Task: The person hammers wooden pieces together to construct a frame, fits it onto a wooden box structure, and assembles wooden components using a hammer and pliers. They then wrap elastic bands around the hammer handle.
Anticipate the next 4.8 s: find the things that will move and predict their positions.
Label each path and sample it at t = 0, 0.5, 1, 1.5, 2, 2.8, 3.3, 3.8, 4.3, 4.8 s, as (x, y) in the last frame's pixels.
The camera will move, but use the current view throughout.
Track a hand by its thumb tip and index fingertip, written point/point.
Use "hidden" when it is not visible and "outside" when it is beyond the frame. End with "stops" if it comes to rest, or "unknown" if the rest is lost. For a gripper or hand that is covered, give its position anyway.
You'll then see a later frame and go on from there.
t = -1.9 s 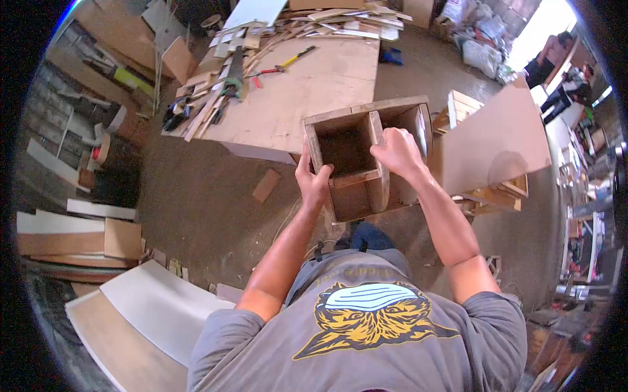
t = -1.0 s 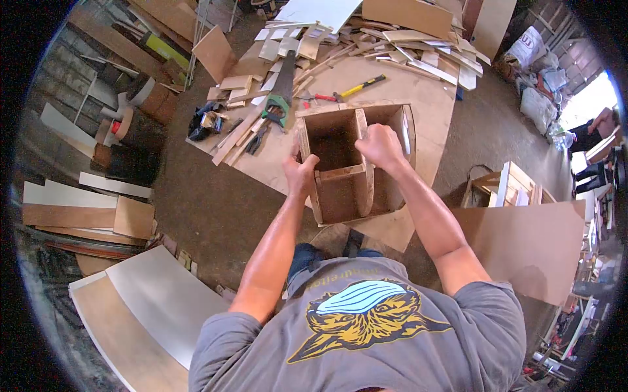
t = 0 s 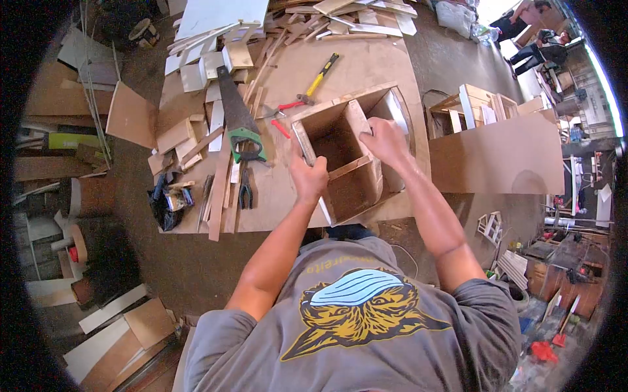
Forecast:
yellow-handled hammer: (317, 80) (317, 80) (317, 80) (316, 84) (342, 82) (366, 118) (347, 113) hidden hidden hidden
left hand: (318, 158)/(298, 132) (312, 138)/(298, 117) (336, 63)/(325, 59) (312, 83)/(302, 84) (313, 78)/(306, 78) (330, 125)/(336, 123) (317, 131)/(312, 112) (312, 148)/(318, 127) (313, 148)/(319, 130) (313, 145)/(308, 124)
right hand: (362, 133)/(370, 131) (359, 127)/(371, 127) (359, 58)/(355, 52) (323, 84)/(318, 80) (350, 81)/(349, 78) (405, 118)/(417, 104) (381, 105)/(393, 95) (339, 127)/(343, 127) (339, 125)/(343, 124) (336, 121)/(338, 120)

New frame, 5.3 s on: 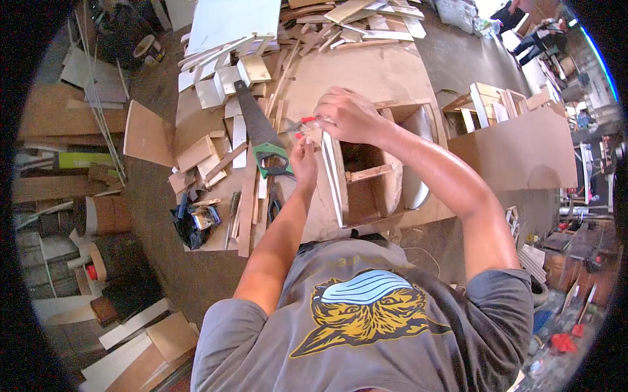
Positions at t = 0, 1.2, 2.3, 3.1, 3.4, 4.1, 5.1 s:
red-handled shears: (301, 126) (299, 101) (375, 88) hidden hidden hidden hidden
left hand: (309, 139)/(312, 136) (304, 115)/(299, 117) (409, 118)/(402, 114) (342, 144)/(338, 130) (339, 145)/(338, 132) (342, 155)/(334, 135) (272, 221)/(268, 219)
right hand: (323, 124)/(324, 117) (305, 87)/(306, 73) (405, 82)/(406, 68) (352, 129)/(347, 122) (343, 131)/(338, 124) (338, 149)/(340, 146) (276, 211)/(280, 201)

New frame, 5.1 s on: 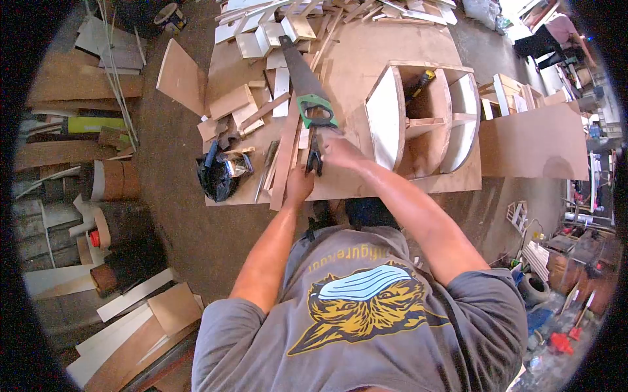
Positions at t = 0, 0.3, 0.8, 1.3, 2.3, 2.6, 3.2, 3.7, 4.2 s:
black pliers: (314, 157) (313, 155) (314, 157) (314, 156) (305, 148) (302, 147) (289, 138) (279, 141) (292, 143)
dark-handled screwdriver: (267, 165) (267, 165) (267, 165) (267, 165) (275, 154) (271, 149) (282, 153) (280, 153) (229, 134)
left hand: (313, 171)/(308, 169) (317, 166)/(312, 165) (317, 170)/(313, 166) (305, 170)/(307, 165) (275, 159)/(266, 158) (273, 150)/(265, 152) (283, 157)/(277, 160) (281, 157)/(277, 161) (232, 137)/(223, 137)
right hand: (323, 157)/(326, 149) (316, 162)/(323, 150) (315, 162)/(324, 154) (318, 159)/(321, 163) (304, 157)/(316, 152) (306, 165)/(317, 149) (302, 148)/(300, 138) (295, 150)/(292, 141) (301, 151)/(308, 139)

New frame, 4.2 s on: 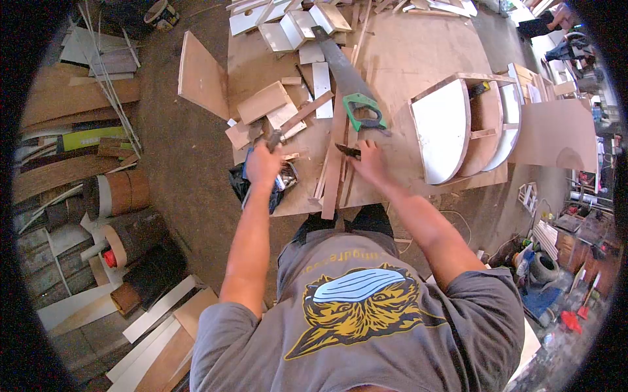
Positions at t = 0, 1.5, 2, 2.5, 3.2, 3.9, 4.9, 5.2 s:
black pliers: (349, 151) (361, 153) (361, 153) (361, 153) (358, 156) (356, 158) (321, 148) (312, 149)
green-handled hand saw: (350, 80) (395, 112) (401, 113) (398, 108) stops
dark-handled screwdriver: (273, 142) (313, 141) (383, 142) (374, 133) (380, 131) hidden hidden hidden
blue-handled chisel: (249, 157) (315, 166) (384, 162) (383, 130) stops
left hand: (280, 147)/(267, 147) (323, 145)/(312, 153) (389, 147)/(378, 151) (382, 137)/(373, 141) (384, 140)/(383, 122) (358, 157)/(350, 171) (328, 141)/(327, 148) (319, 143)/(320, 152)
right hand: (353, 156)/(361, 143) (387, 154)/(395, 151) (396, 151)/(401, 150) (388, 144)/(389, 140) (393, 144)/(396, 137) (374, 146)/(381, 136) (331, 152)/(332, 152) (318, 120)/(313, 109)

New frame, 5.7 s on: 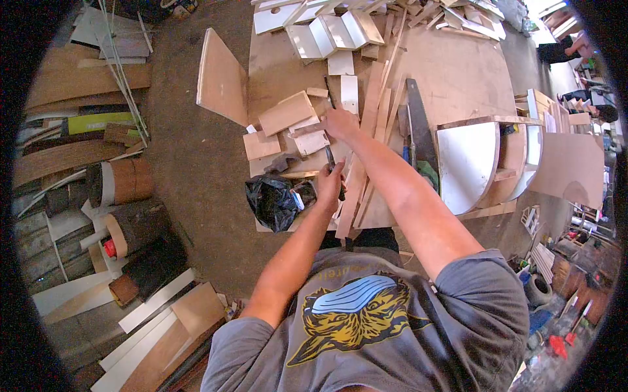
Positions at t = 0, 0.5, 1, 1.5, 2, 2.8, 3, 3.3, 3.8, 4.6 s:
black pliers: (332, 164) (331, 166) (329, 170) (342, 172) (345, 177) stops
thin dark metal file: (331, 95) (348, 105) (341, 108) (376, 139) (496, 201) hidden hidden hidden hidden hidden
left hand: (341, 160)/(340, 171) (342, 164)/(340, 174) (339, 172)/(339, 176) (352, 178)/(339, 174) (377, 178)/(365, 165) (502, 186)/(506, 174) (502, 181)/(504, 166) (502, 181)/(502, 167) (474, 184)/(478, 170) (272, 183)/(265, 175)
right hand: (329, 121)/(331, 117) (341, 114)/(343, 111) (354, 112)/(354, 110) (377, 152)/(380, 145) (495, 206)/(499, 201) (518, 152)/(519, 146) (499, 146)/(497, 142) (494, 144)/(490, 142) (494, 169)/(493, 164) (322, 181)/(316, 170)

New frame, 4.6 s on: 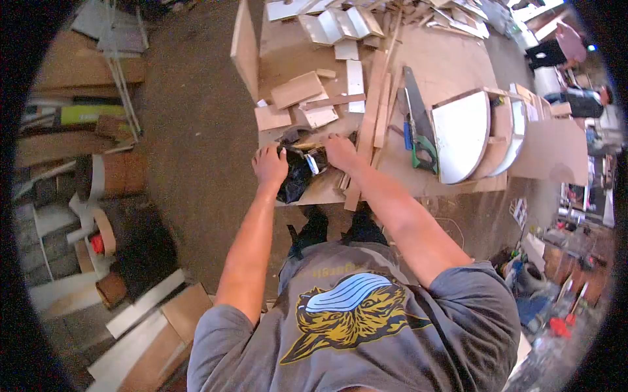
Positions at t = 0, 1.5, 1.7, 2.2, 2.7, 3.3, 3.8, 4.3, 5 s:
black pliers: (351, 140) (351, 140) (351, 140) (351, 140) (350, 148) (350, 149) (397, 152) (448, 153) (508, 162)
small wooden-handled tool: (310, 145) (400, 121) stops
dark metal hammer head: (293, 134) (351, 112) (377, 121) (388, 127) (388, 133) stops
left hand: (285, 151)/(277, 144) (363, 122)/(347, 121) (391, 130)/(376, 134) (396, 134)/(382, 135) (355, 148)/(341, 144) (357, 146)/(345, 150) (398, 141)/(389, 144) (449, 135)/(442, 143) (500, 148)/(497, 157)
right hand: (332, 151)/(325, 142) (413, 120)/(416, 116) (415, 130)/(422, 121) (407, 142)/(411, 132) (386, 155)/(388, 146) (370, 167)/(375, 157) (389, 163)/(400, 148) (443, 165)/(452, 144) (513, 174)/(519, 165)

